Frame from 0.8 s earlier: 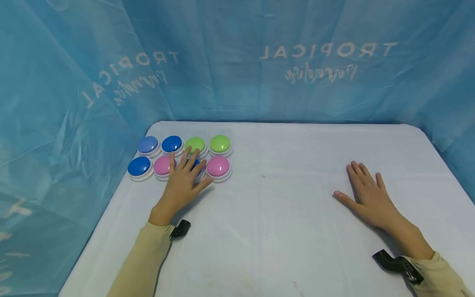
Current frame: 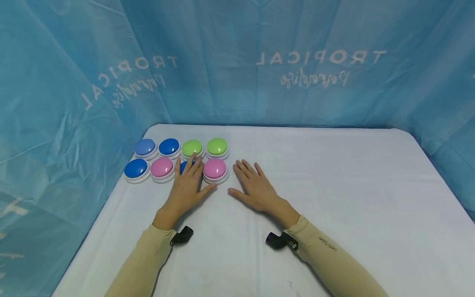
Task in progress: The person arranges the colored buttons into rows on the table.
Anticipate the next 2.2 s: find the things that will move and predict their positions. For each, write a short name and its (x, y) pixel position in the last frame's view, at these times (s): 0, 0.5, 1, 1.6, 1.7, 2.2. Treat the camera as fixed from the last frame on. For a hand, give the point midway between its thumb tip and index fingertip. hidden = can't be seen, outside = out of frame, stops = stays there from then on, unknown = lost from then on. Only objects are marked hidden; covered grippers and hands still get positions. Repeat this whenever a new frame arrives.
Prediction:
pink button with white base: (215, 170) (226, 173) (254, 176) (303, 169) (312, 168) (351, 158)
left hand: (211, 175) (222, 180) (248, 194) (297, 188) (306, 185) (343, 173)
right hand: (234, 178) (237, 180) (260, 180) (309, 174) (318, 172) (354, 163)

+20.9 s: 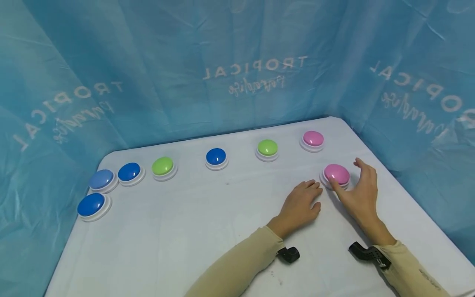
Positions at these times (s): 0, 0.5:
left hand: (321, 196) (285, 211)
right hand: (341, 171) (272, 189)

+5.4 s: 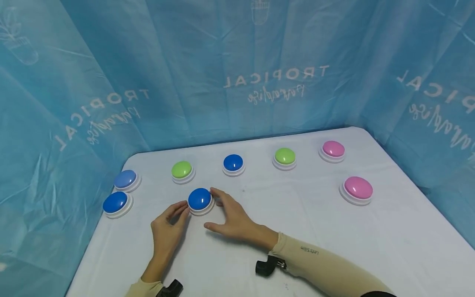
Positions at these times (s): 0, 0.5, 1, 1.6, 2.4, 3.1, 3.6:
dark blue button with white base: hidden (245, 203) (278, 199) (297, 196) stops

